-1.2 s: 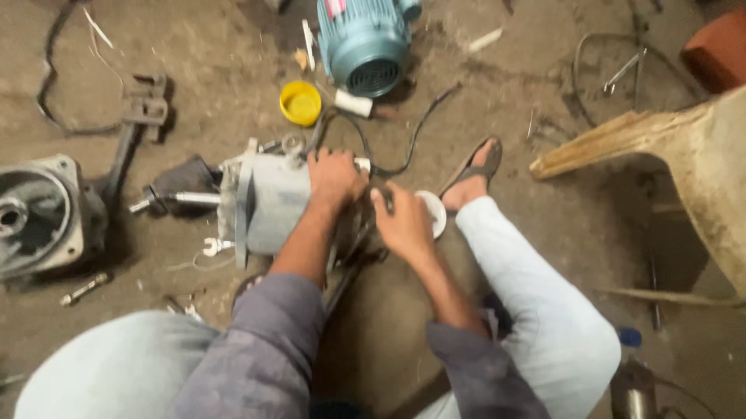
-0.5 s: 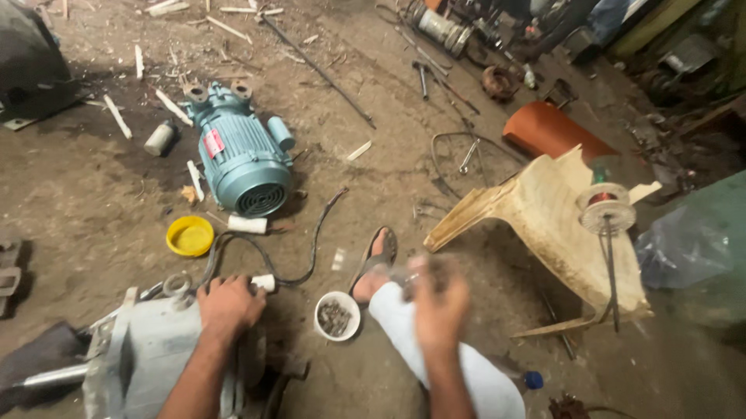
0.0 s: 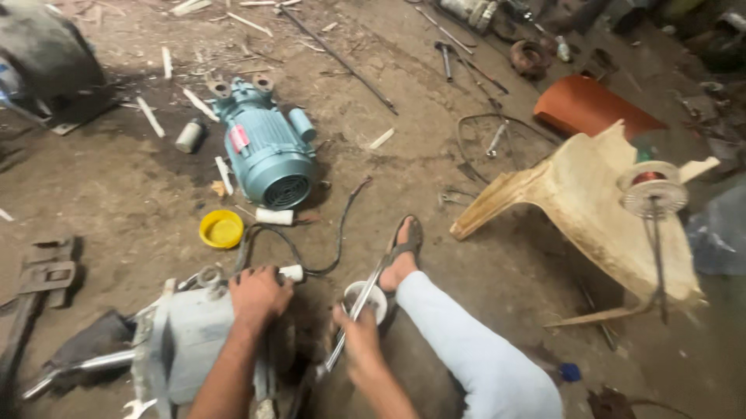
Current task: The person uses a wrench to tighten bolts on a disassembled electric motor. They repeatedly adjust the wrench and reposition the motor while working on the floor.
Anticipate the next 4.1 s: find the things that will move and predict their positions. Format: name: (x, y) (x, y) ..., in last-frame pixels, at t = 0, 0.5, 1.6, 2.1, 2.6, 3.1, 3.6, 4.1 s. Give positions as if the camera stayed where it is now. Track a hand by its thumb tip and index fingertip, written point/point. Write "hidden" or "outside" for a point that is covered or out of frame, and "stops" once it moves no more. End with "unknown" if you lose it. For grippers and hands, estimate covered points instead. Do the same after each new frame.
long steel ring wrench: (356, 312) (321, 416) outside outside outside outside outside (307, 352)
left hand: (291, 283)/(276, 273) (295, 283)/(279, 275) (296, 284)/(280, 278) (298, 281)/(276, 274) (308, 286)/(287, 278) (295, 278)/(285, 267) (300, 275)/(279, 267) (303, 295)/(281, 283)
right hand: (336, 312)/(339, 314) outside/(327, 399) outside outside outside (375, 406)/outside (380, 406)/(385, 390) (338, 256)/(326, 257)

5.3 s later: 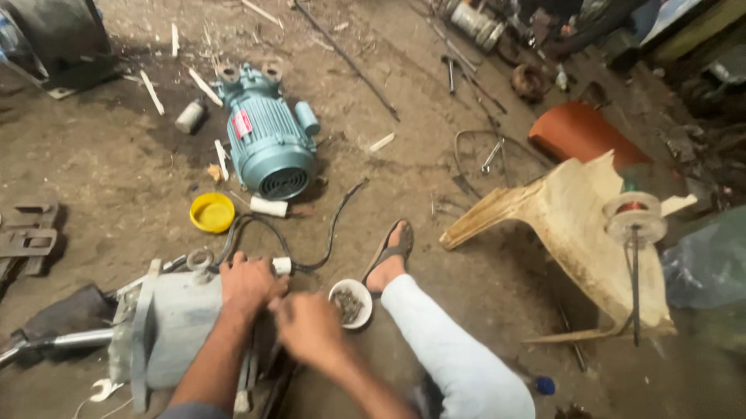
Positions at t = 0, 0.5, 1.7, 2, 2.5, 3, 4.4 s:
long steel ring wrench: hidden (327, 335) (297, 418) outside (273, 416) outside outside
right hand: (273, 303)/(288, 309) (338, 308)/(351, 310) outside/(307, 405) outside/(284, 410) outside (295, 399)/(300, 409) outside

